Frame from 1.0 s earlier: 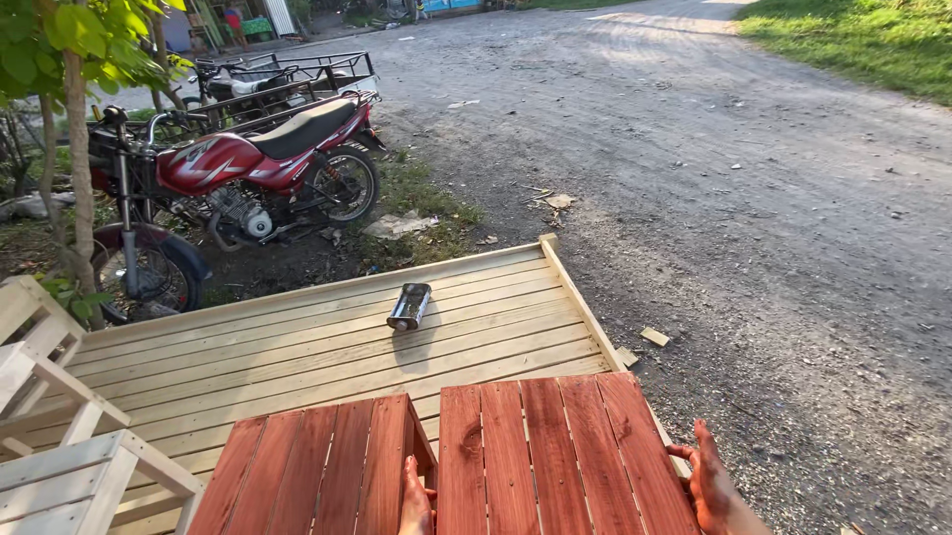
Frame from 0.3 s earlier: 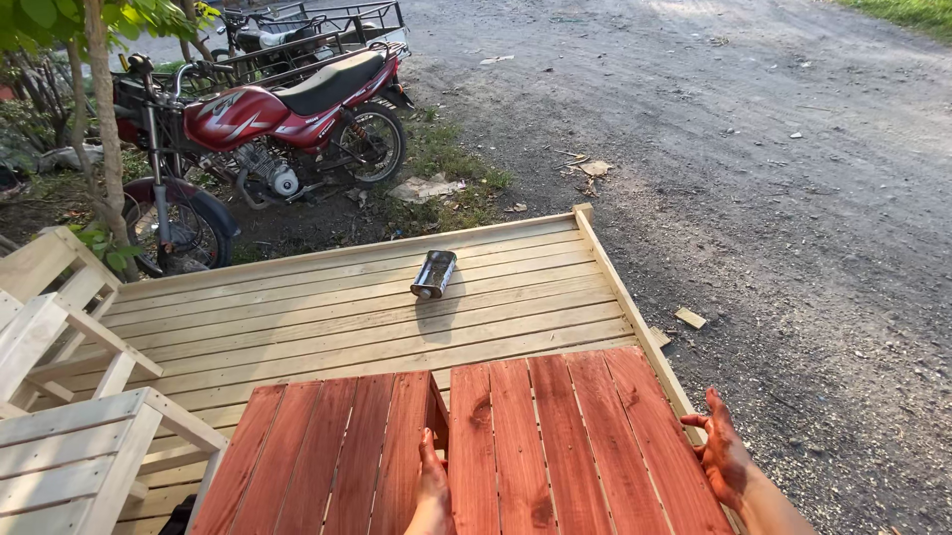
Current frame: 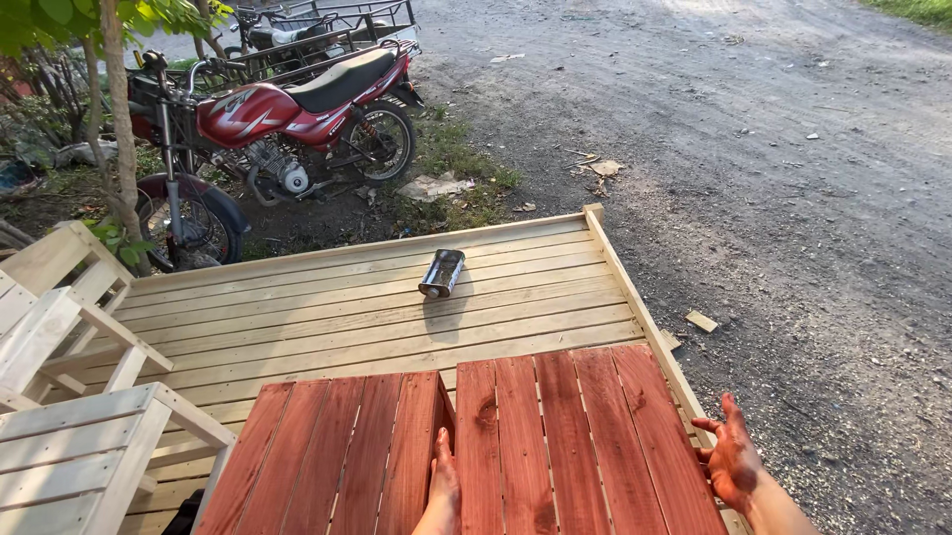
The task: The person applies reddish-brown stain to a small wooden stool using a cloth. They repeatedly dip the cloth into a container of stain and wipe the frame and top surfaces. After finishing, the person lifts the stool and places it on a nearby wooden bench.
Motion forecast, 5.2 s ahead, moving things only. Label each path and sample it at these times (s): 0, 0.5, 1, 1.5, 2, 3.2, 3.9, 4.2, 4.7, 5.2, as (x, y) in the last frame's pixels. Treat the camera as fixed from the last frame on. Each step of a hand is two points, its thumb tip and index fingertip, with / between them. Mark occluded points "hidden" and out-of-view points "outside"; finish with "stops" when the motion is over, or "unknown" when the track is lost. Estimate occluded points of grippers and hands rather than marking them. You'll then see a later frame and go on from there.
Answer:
red-stained wooden stool: (573, 447) (581, 444) (579, 407) (579, 407) hidden hidden hidden hidden hidden hidden
unstained slatted wooden stool: (71, 461) (71, 461) (71, 461) (71, 461) (71, 461) (186, 459) (207, 471) (204, 472) (185, 464) (77, 478)
left hand: (439, 423)/(440, 422) (452, 423)/(454, 428) (295, 434)/(329, 424) outside/(23, 514) outside (153, 444)/(157, 421) (74, 435)/(107, 455) (87, 440)/(125, 459) (66, 435)/(103, 446) outside
right hand: (729, 395)/(689, 421) (678, 375)/(677, 373) (542, 354)/(511, 354) (286, 387)/(282, 383) (116, 385)/(130, 390) (278, 389)/(293, 385) (306, 415)/(311, 422) (294, 417)/(299, 427) (269, 410)/(280, 422) (199, 410)/(221, 417)

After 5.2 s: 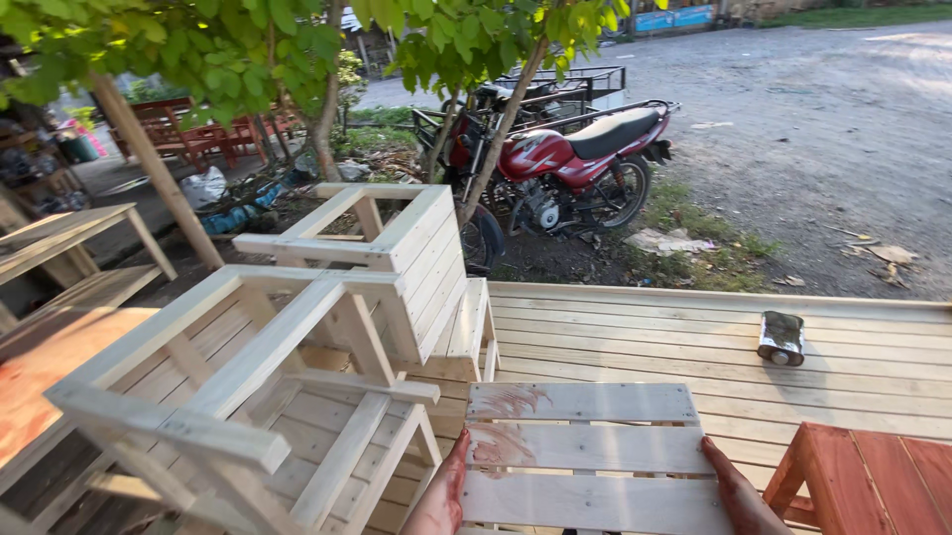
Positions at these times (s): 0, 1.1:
unstained slatted wooden stool: (586, 468) outside
left hand: (463, 427)/(475, 426) outside
right hand: (702, 436)/(681, 446) outside

